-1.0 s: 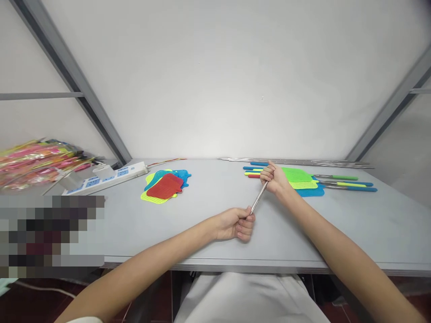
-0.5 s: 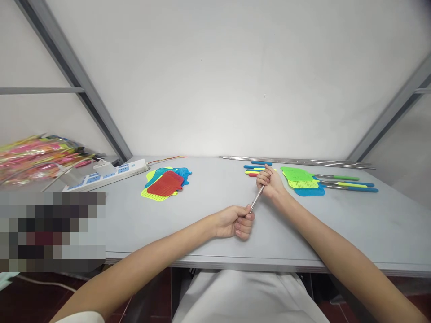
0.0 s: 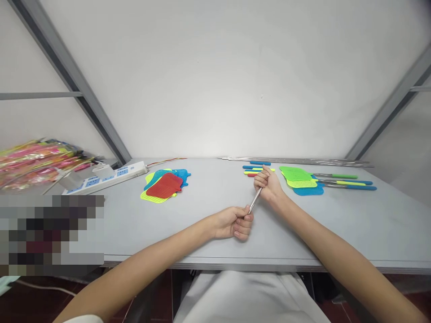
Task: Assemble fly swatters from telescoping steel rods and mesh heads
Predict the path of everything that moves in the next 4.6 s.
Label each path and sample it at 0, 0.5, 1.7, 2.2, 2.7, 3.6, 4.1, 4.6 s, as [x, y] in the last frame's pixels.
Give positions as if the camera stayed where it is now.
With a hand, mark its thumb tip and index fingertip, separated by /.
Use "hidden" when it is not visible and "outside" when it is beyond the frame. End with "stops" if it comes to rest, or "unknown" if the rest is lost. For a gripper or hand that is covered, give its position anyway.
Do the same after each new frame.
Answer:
telescoping steel rod: [257, 196] [260, 191] [260, 195] [258, 197] [258, 196] [248, 182] [244, 183] [251, 183]
left hand: [252, 209]/[246, 219] [251, 198]/[254, 212] [254, 207]/[248, 217] [253, 207]/[247, 216] [254, 204]/[250, 215] [233, 183]/[233, 194] [233, 185]/[234, 189] [196, 176]/[185, 173]
right hand: [263, 166]/[270, 178] [274, 162]/[282, 170] [272, 166]/[279, 176] [266, 170]/[274, 180] [266, 170]/[274, 178] [259, 169]/[258, 173] [248, 177]/[245, 181] [247, 179]/[247, 181]

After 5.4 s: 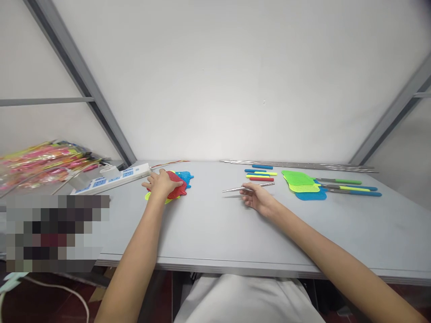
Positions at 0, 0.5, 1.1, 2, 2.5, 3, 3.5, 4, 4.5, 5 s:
telescoping steel rod: [249, 188] [248, 187] [250, 183] [251, 183] [257, 182] [255, 183] [257, 183] [255, 185] [255, 183] [258, 182]
red mesh swatter head: [171, 186] [183, 168] [203, 177] [203, 178] [207, 178] [209, 178] [209, 178] [209, 178] [209, 177] [212, 182]
left hand: [184, 182]/[167, 176] [175, 159]/[177, 164] [197, 166]/[199, 169] [199, 166]/[200, 170] [202, 166]/[205, 169] [203, 166]/[207, 168] [203, 167]/[207, 169] [203, 166]/[207, 169] [203, 166]/[207, 168] [210, 170]/[213, 172]
right hand: [244, 185]/[244, 187] [244, 184]/[241, 185] [250, 176]/[240, 179] [253, 176]/[244, 178] [256, 176]/[248, 177] [255, 178]/[247, 178] [256, 179]/[249, 178] [254, 182]/[248, 179] [255, 181]/[249, 178] [257, 178]/[249, 177]

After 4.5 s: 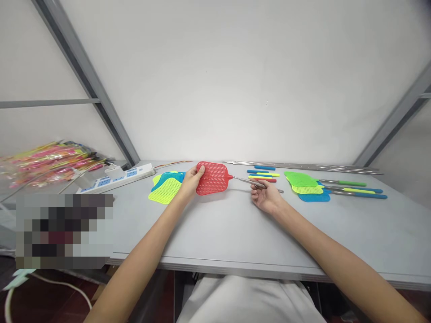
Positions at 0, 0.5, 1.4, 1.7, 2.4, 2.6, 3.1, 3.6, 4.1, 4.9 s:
telescoping steel rod: [258, 184] [261, 183] [264, 183] [263, 183] [266, 182] [266, 181] [267, 180] [266, 180] [271, 178] [274, 185]
red mesh swatter head: [213, 178] [217, 182] [214, 178] [214, 179] [217, 183] [215, 183] [219, 187] [218, 187] [219, 187] [225, 189]
left hand: [206, 167]/[209, 169] [213, 170]/[216, 172] [208, 167]/[211, 169] [208, 168]/[211, 170] [220, 178]/[223, 177] [219, 178]/[222, 177] [223, 181]/[228, 181] [222, 181]/[229, 180] [223, 181]/[226, 181] [230, 183]/[230, 181]
right hand: [258, 181]/[252, 179] [260, 179]/[252, 178] [263, 181]/[255, 179] [263, 179]/[255, 178] [269, 175]/[262, 178] [269, 174]/[261, 177] [269, 174]/[265, 179] [269, 172]/[262, 178] [275, 169]/[264, 177] [274, 178]/[269, 183]

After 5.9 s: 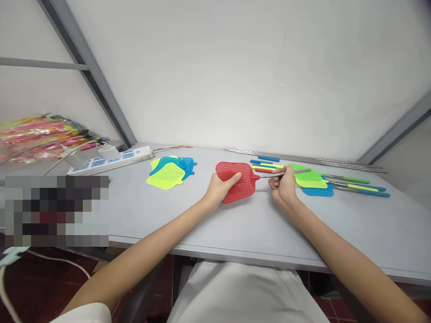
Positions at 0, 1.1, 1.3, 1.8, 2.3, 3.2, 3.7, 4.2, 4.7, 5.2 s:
telescoping steel rod: [284, 174] [274, 175] [279, 173] [274, 174] [272, 175] [272, 175] [269, 176] [256, 179] [260, 181] [249, 169]
red mesh swatter head: [236, 181] [229, 193] [231, 198] [226, 190] [223, 186] [222, 186] [220, 187] [208, 177] [214, 179] [205, 176]
yellow mesh swatter head: [166, 176] [166, 176] [166, 176] [166, 176] [167, 175] [163, 167] [164, 175] stops
left hand: [241, 174]/[240, 172] [248, 203]/[243, 180] [251, 205]/[249, 186] [241, 187]/[240, 169] [190, 170]/[181, 159] [181, 160]/[175, 154] [204, 159]/[202, 154] [225, 181]/[235, 171] [231, 182]/[237, 180] [228, 174]/[228, 178]
right hand: [284, 167]/[280, 172] [268, 165]/[267, 174] [272, 162]/[273, 175] [268, 166]/[266, 174] [266, 168]/[263, 173] [266, 169]/[262, 173] [261, 170]/[257, 173] [253, 172]/[244, 175] [244, 184]/[239, 177] [265, 168]/[262, 168]

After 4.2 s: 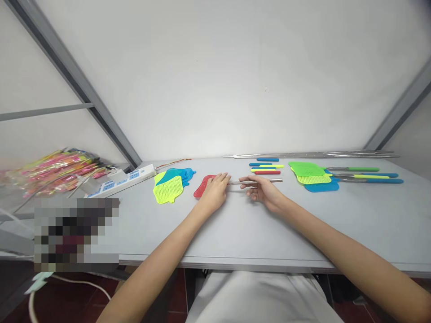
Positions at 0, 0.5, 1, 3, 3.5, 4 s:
telescoping steel rod: [256, 182] [259, 184] [248, 173] [240, 178] stops
red mesh swatter head: [209, 187] [214, 188] [206, 186] [191, 182] stops
red handle grip: [267, 173] [267, 173] [267, 173] [268, 163] [264, 169] [272, 172]
left hand: [226, 188]/[235, 177] [231, 188]/[237, 186] [227, 181]/[229, 185] [230, 182]/[240, 174] [229, 180]/[237, 173] [230, 179]/[235, 173]
right hand: [250, 176]/[242, 180] [242, 189]/[238, 183] [264, 170]/[262, 170] [266, 165]/[268, 165] [265, 164]/[269, 176] [266, 163]/[271, 178]

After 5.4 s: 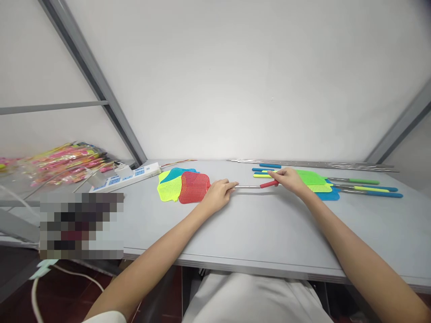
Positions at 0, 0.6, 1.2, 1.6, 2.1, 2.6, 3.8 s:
telescoping steel rod: [241, 187] [241, 186] [238, 196] [238, 198] [240, 198] [238, 197] [328, 208]
red mesh swatter head: [194, 188] [192, 192] [195, 202] [193, 203] [198, 201] [197, 197] [280, 201]
red handle grip: [271, 184] [267, 184] [255, 195] [255, 199] [258, 199] [256, 197] [351, 210]
left hand: [235, 189]/[240, 184] [236, 189]/[241, 184] [242, 198]/[238, 200] [237, 202]/[240, 201] [240, 203]/[244, 202] [252, 199]/[248, 198] [282, 182]/[278, 161]
right hand: [268, 172]/[277, 186] [266, 172]/[273, 187] [254, 194]/[254, 203] [250, 196]/[251, 205] [249, 196]/[250, 206] [250, 193]/[257, 202] [352, 201]/[345, 215]

